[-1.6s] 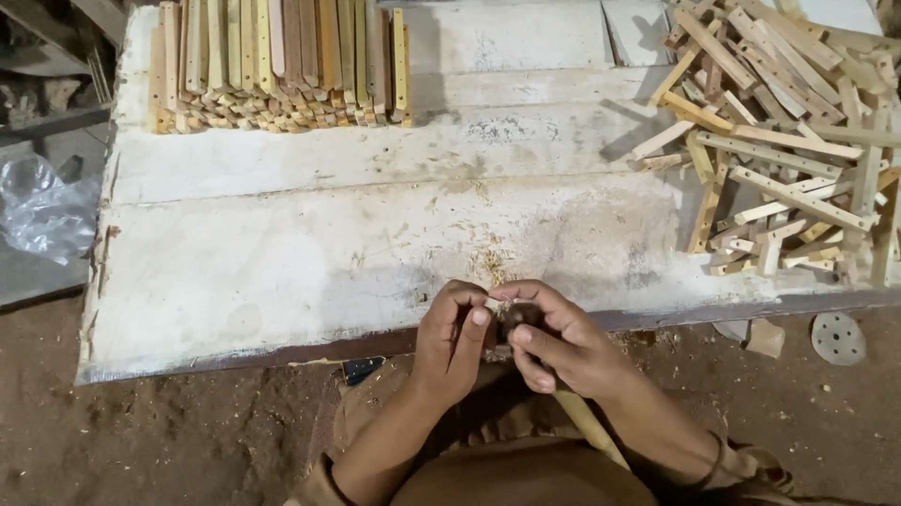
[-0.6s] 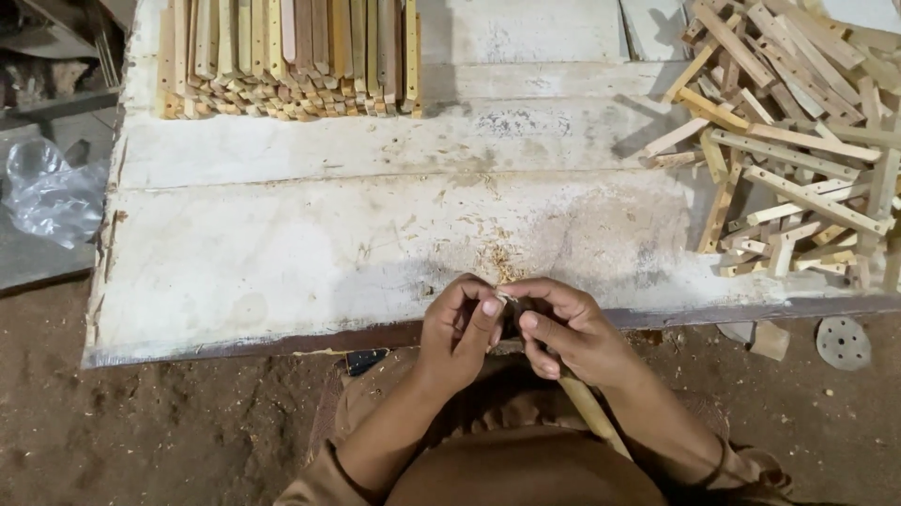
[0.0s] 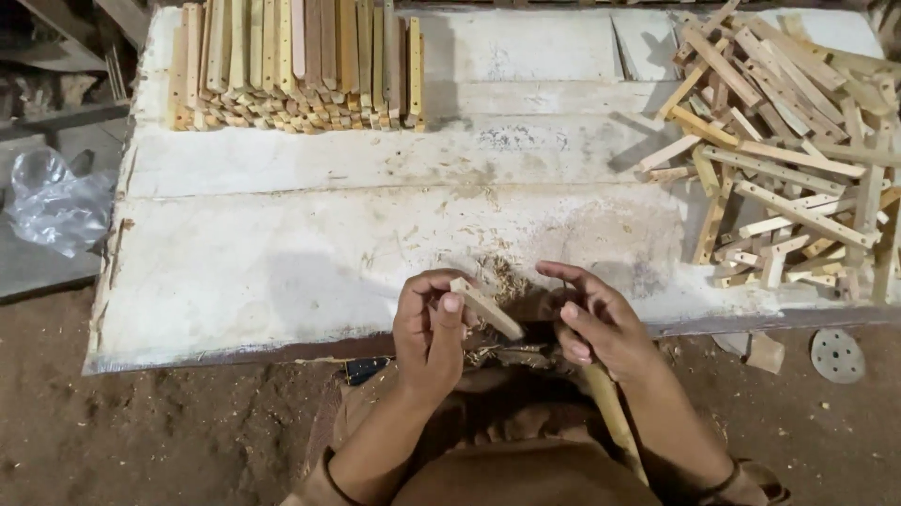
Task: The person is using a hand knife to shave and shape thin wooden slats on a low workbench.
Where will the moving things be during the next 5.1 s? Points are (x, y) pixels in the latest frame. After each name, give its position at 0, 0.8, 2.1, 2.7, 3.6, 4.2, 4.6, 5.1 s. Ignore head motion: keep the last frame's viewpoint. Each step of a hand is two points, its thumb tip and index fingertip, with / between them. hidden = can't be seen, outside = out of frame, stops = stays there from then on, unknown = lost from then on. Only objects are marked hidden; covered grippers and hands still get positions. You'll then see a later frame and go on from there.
knife with long wooden handle: (602, 389) (602, 392) (576, 409) (590, 389) (572, 404) stops
pale cream wooden slat: (487, 309) (511, 342) (502, 317) (506, 352) (494, 316) stops
left hand: (448, 292)/(457, 280) (525, 328)/(520, 294) (496, 316)/(496, 319) (520, 354)/(510, 349) (494, 312)/(504, 330) (486, 309)/(495, 316) (490, 318)/(487, 329) (493, 317)/(494, 323)
right hand: (565, 304)/(548, 270) (570, 305)/(548, 283) (532, 338)/(510, 298) (552, 295)/(532, 276) (524, 328)/(504, 306) (522, 332)/(502, 296) (515, 337)/(495, 308) (522, 332)/(501, 306)

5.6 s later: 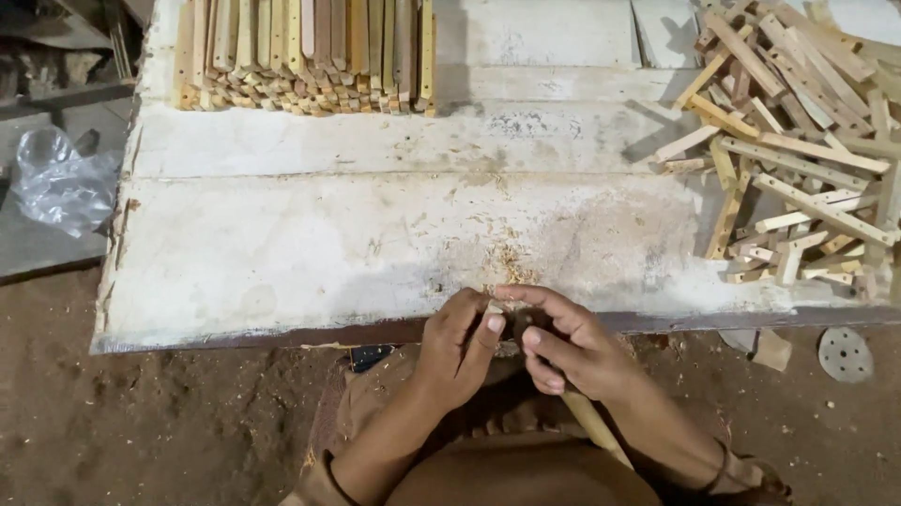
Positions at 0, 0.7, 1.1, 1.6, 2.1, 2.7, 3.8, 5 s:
knife with long wooden handle: (577, 403) (654, 335) (577, 344) (505, 119) (510, 130) (759, 339) (627, 367) (596, 389)
pale cream wooden slat: (494, 312) (480, 339) (486, 342) (417, 39) (420, 23) (417, 40) stops
yellow-orange wooden slat with holes: (724, 118) (724, 118) (724, 118) (724, 118) (724, 118) hidden (536, 275) (528, 288)
left hand: (491, 310)/(505, 317) (491, 324)/(513, 294) (505, 317)/(498, 295) (433, 121)/(424, 104) (446, 85)/(425, 83) (731, 145)/(756, 123) (539, 290)/(536, 259) (512, 312)/(515, 268)
right hand: (530, 329)/(506, 288) (672, 229)/(628, 195) (509, 285)/(506, 277) outside (451, 22)/(461, 26) (811, 212)/(754, 215) (589, 281)/(562, 243) (544, 315)/(530, 273)

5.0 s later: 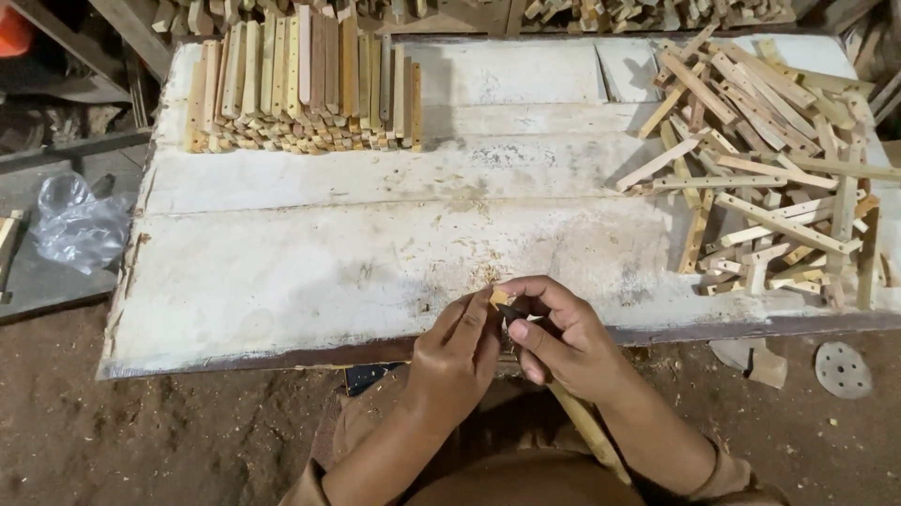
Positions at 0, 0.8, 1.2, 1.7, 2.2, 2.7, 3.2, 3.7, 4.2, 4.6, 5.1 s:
knife with long wooden handle: (566, 398) (559, 404) (558, 396) (550, 401) (555, 399) (550, 402) (551, 402) (555, 401) (586, 385) (567, 397) (558, 408)
yellow-orange wooden slat with holes: (498, 304) (489, 311) (481, 311) (474, 309) (473, 315) (472, 311) (472, 317) (425, 324) (483, 379) (482, 318) (488, 316)
left hand: (487, 328)/(486, 286) (486, 313)/(487, 320) (482, 313)/(483, 321) (466, 307)/(486, 314) (473, 316)/(488, 330) (459, 315)/(471, 315) (462, 314)/(476, 320) (358, 279)/(385, 305) (472, 378)/(493, 348) (488, 332)/(482, 302) (482, 336)/(477, 301)
right hand: (515, 329)/(501, 292) (510, 332)/(490, 295) (509, 321)/(486, 298) (505, 333)/(483, 298) (504, 319)/(483, 301) (503, 331)/(480, 298) (500, 327)/(480, 305) (502, 333)/(490, 304) (529, 323)/(520, 286) (526, 330)/(503, 299) (507, 346)/(495, 310)

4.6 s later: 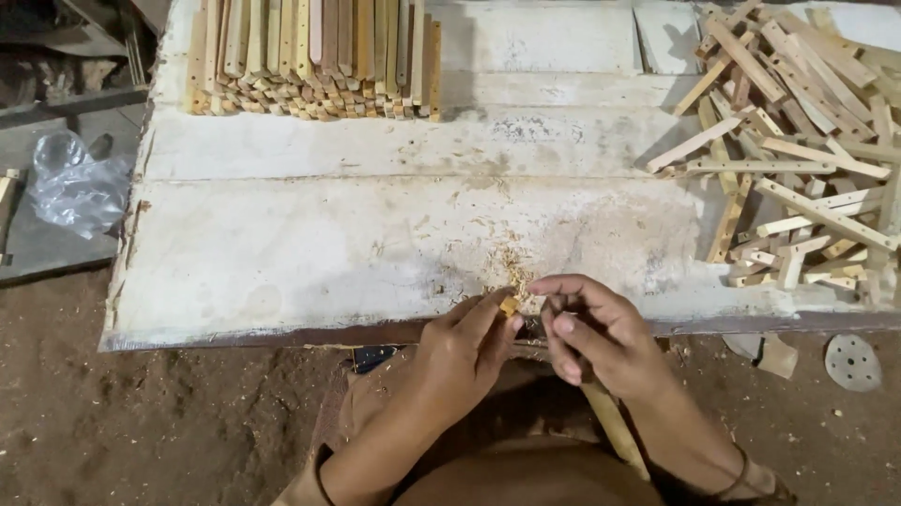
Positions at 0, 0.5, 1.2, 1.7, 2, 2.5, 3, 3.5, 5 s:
knife with long wooden handle: (598, 396) (585, 404) (585, 395) (574, 403) (584, 394) (574, 402) (586, 392) (575, 401) (573, 401)
yellow-orange wooden slat with holes: (508, 308) (514, 305) (496, 305) (500, 310) (507, 307) (498, 308) (485, 346) (501, 309) (498, 315)
left hand: (514, 322)/(508, 289) (506, 325)/(502, 287) (500, 312)/(512, 292) (502, 314)/(498, 317) (500, 308)/(515, 317) (501, 309)/(509, 321) (488, 309)/(500, 301) (502, 316)/(491, 307) (501, 315)/(492, 313)
right hand: (556, 323)/(531, 287) (532, 336)/(520, 298) (547, 319)/(520, 279) (526, 327)/(505, 302) (542, 309)/(522, 288) (524, 325)/(501, 297) (543, 308)/(522, 273) (525, 323)/(504, 294) (525, 324)/(502, 300)

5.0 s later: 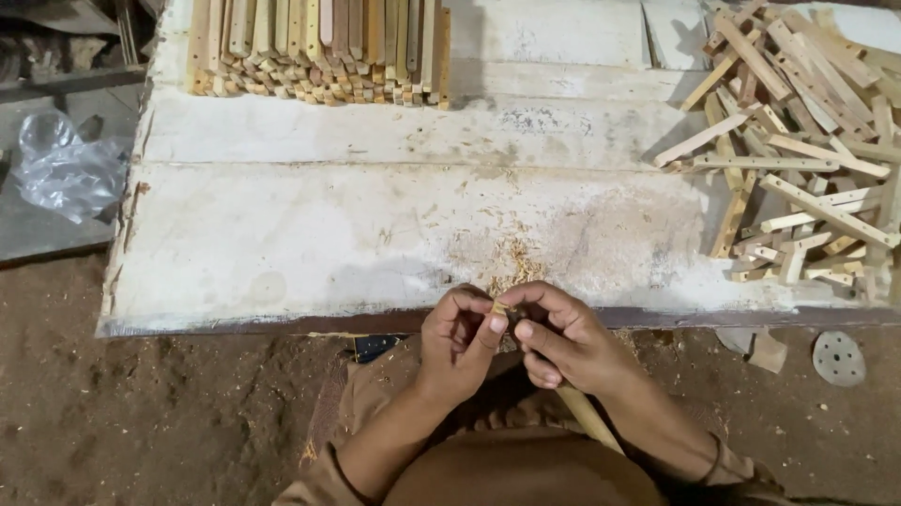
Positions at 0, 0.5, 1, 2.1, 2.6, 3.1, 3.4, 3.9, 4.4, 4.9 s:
knife with long wooden handle: (572, 398) (609, 381) (578, 370) (533, 169) (731, 374) (702, 364) (673, 368) (609, 386) (610, 382) (627, 377)
yellow-orange wooden slat with holes: (498, 312) (480, 368) (499, 345) (408, 32) stops
pale pinkish wooden slat: (700, 139) (700, 139) (700, 139) (700, 139) (738, 130) (716, 125) (649, 233) (564, 275) (562, 279) (554, 283)
left hand: (501, 312)/(492, 310) (470, 317)/(486, 317) (512, 350)/(510, 339) (460, 88)/(437, 80) (706, 139)/(695, 137) (659, 167)/(661, 143) (595, 252)/(591, 247) (523, 294)/(532, 253) (528, 298)/(532, 258) (534, 301)/(532, 266)
right hand: (525, 321)/(502, 296) (588, 295)/(553, 252) (500, 308)/(492, 246) (476, 16)/outside (744, 285)/(704, 239) (721, 267)/(671, 240) (646, 274)/(618, 234) (559, 304)/(540, 256) (558, 306)/(540, 257) (587, 289)/(572, 242)

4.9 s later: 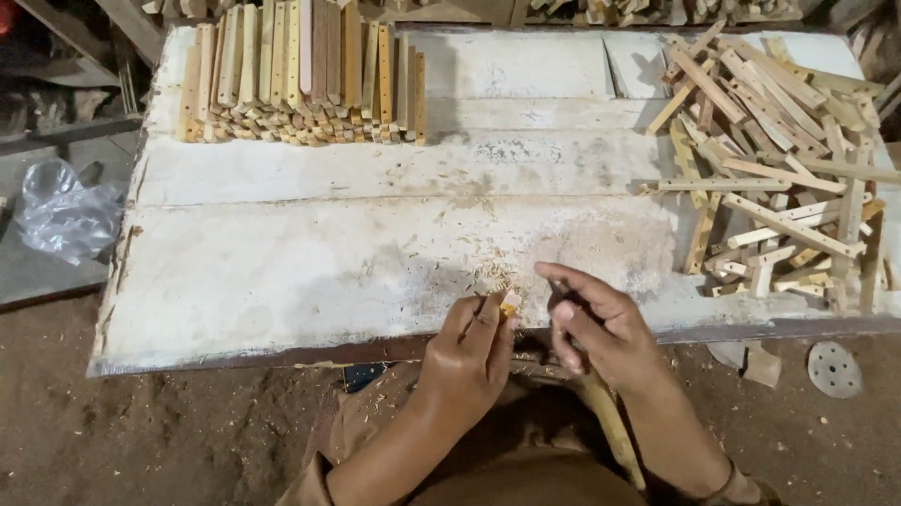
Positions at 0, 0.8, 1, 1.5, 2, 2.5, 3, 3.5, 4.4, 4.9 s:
knife with long wooden handle: (597, 394) (579, 406) (571, 409) (564, 411) (586, 399) (567, 412) stops
pale pinkish wooden slat: (510, 304) (490, 314) (499, 312) (490, 319) (481, 311) (488, 318) (485, 324) (483, 318) (492, 321) (476, 362)
left hand: (505, 323)/(502, 290) (498, 321)/(501, 302) (501, 327)/(499, 317) (496, 324)/(489, 337) (470, 314)/(506, 311) (491, 323)/(489, 324) (490, 328)/(488, 333) (473, 319)/(491, 321) (478, 315)/(479, 325) (488, 317)/(483, 319)
right hand: (555, 310)/(540, 266) (535, 333)/(512, 290) (524, 337)/(502, 297) (514, 336)/(491, 305) (552, 312)/(529, 284) (523, 337)/(499, 306) (518, 335)/(498, 315) (519, 337)/(492, 303) (525, 327)/(501, 298) (519, 330)/(496, 303)

